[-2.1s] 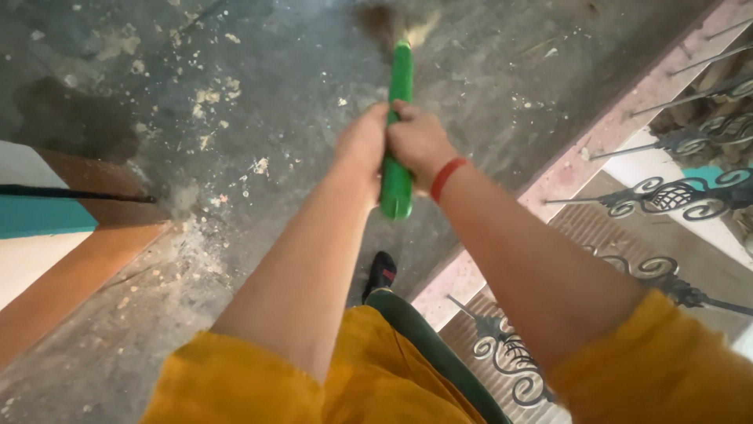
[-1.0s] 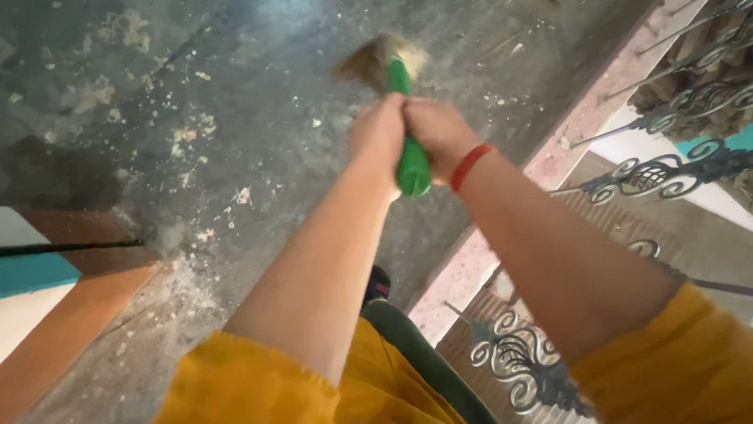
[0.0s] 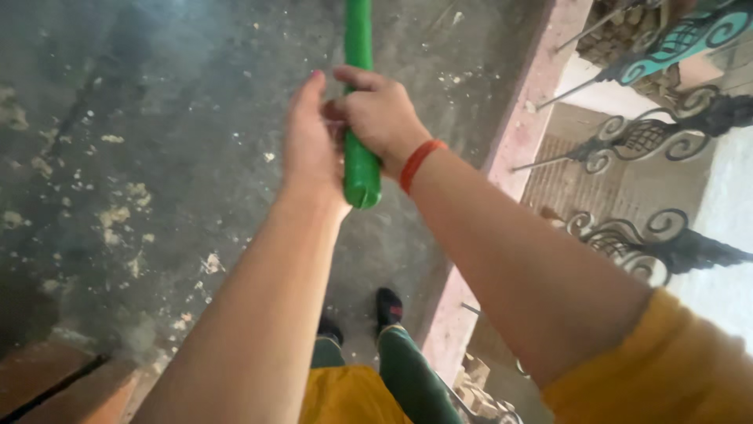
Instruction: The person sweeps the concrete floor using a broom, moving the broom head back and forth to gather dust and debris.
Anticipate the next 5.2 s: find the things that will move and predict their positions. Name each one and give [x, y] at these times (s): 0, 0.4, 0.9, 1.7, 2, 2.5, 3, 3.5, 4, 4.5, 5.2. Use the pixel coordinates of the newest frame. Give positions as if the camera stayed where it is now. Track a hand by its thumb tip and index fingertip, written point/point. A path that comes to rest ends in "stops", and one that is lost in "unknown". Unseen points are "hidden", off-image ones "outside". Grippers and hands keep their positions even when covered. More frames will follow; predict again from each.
grass broom with green handle: [359, 29] [212, 66] [400, 89] [383, 33] [432, 56] outside [388, 39] [431, 8] outside [438, 63] [446, 65]
left hand: [320, 80]/[353, 96] [266, 109]/[272, 111] [444, 137]/[439, 132] [397, 73]/[413, 74] [440, 99]/[436, 96] [404, 30]/[410, 31] [382, 91]/[381, 99] [432, 39]/[439, 61] [441, 20]/outside [398, 113]/[393, 116] [403, 61]/[412, 62]
right hand: [336, 113]/[336, 74] [265, 135]/[249, 134] [447, 152]/[425, 143] [420, 73]/[412, 64] [458, 110]/[448, 107] [421, 17]/outside [478, 104]/[449, 85] [431, 31]/[428, 41] outside [425, 58]/[405, 76] [417, 74]/[387, 78]

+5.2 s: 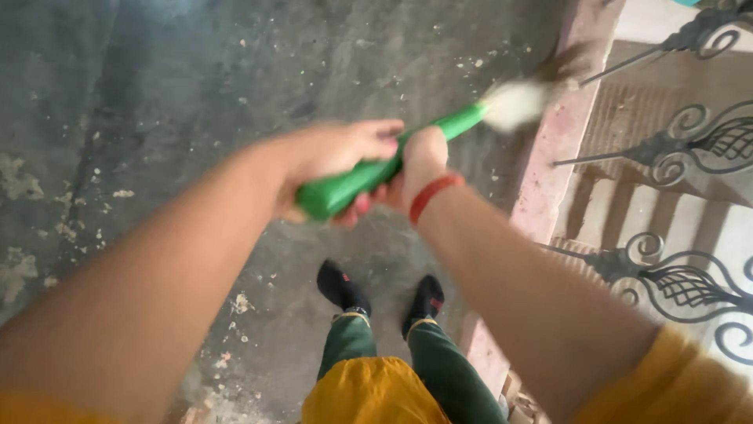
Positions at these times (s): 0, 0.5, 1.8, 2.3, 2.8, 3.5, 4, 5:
grass broom with green handle: [456, 122] [470, 32] [195, 78] [347, 77] outside outside outside outside
left hand: [398, 152]/[412, 133] [434, 129]/[443, 83] [280, 126]/[318, 132] [406, 122]/[419, 131] [441, 20]/[465, 20] outside outside outside
right hand: [422, 124]/[386, 130] [463, 71]/[428, 91] [303, 153]/[289, 119] [417, 129]/[398, 111] [453, 24]/outside outside outside outside

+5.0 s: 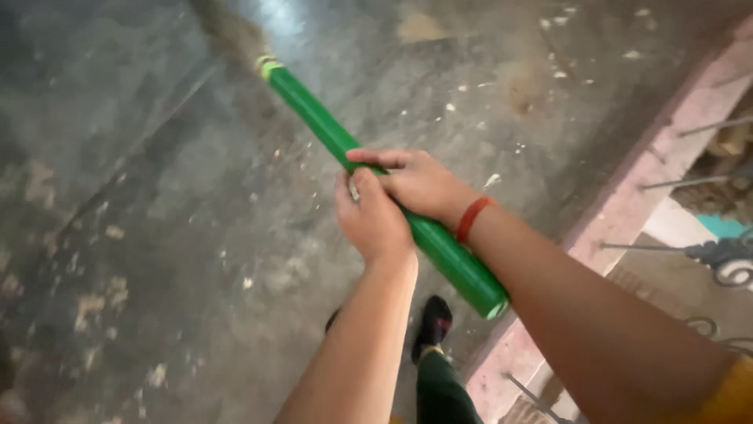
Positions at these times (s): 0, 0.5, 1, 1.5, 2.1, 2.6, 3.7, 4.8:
grass broom with green handle: [306, 106] [441, 149] [305, 109] [209, 291] [276, 168] [202, 249] [404, 25] outside
left hand: [364, 171]/[364, 159] [480, 170]/[488, 193] [323, 166]/[330, 159] [257, 289]/[257, 276] [288, 198]/[285, 183] [251, 252]/[264, 234] [427, 86]/[433, 103] outside
right hand: [362, 178]/[345, 158] [481, 188]/[470, 203] [336, 177]/[326, 133] [270, 277]/[262, 270] [281, 203]/[289, 210] [246, 235]/[261, 231] [432, 76]/[413, 48] outside

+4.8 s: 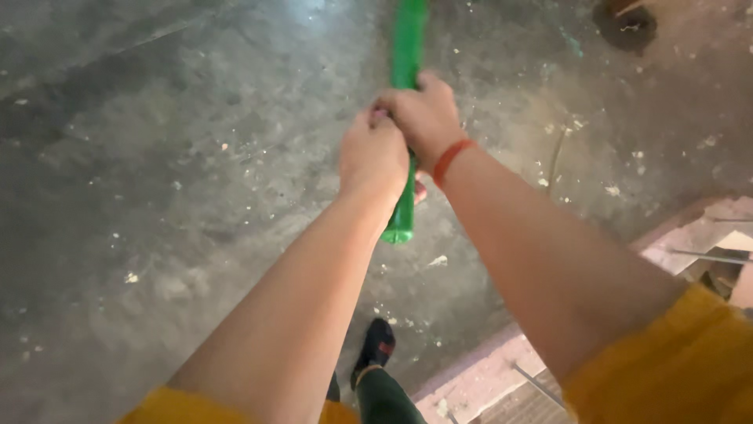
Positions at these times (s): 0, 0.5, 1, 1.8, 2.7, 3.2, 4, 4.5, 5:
grass broom with green handle: [408, 41] [316, 55] [521, 109] [448, 148] [560, 171] [627, 283] [717, 229] [718, 388] [719, 272]
left hand: [382, 108]/[394, 105] [354, 112]/[349, 101] [468, 144]/[483, 148] [465, 208]/[475, 231] [609, 236]/[577, 222] [674, 314]/[662, 316] outside outside/[721, 351] [712, 353]/[684, 329]
right hand: [383, 94]/[390, 90] [347, 106]/[342, 90] [476, 130]/[486, 125] [468, 216]/[456, 193] [601, 241]/[562, 214] [626, 303]/[600, 307] outside/[691, 234] [624, 280]/[591, 254] [619, 255]/[593, 263]

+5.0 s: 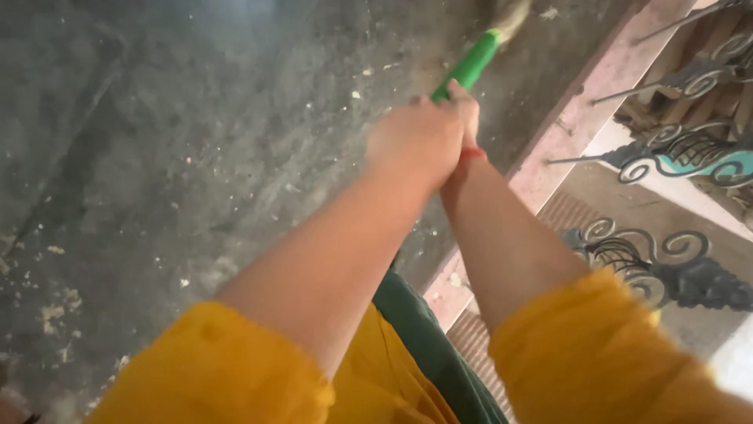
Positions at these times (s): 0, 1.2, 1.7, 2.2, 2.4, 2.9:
grass broom with green handle: [473, 62] hidden [519, 107] [391, 170] [410, 130] [372, 32]
left hand: [435, 130]/[432, 122] [503, 82]/[494, 90] [462, 113]/[461, 111] [310, 108]/[304, 106] [357, 140]/[365, 142] [313, 74]/[326, 80]
right hand: [436, 87]/[422, 105] [486, 69]/[444, 71] [482, 79]/[446, 76] [358, 97]/[340, 77] [388, 91]/[360, 89] [369, 73]/[355, 101]

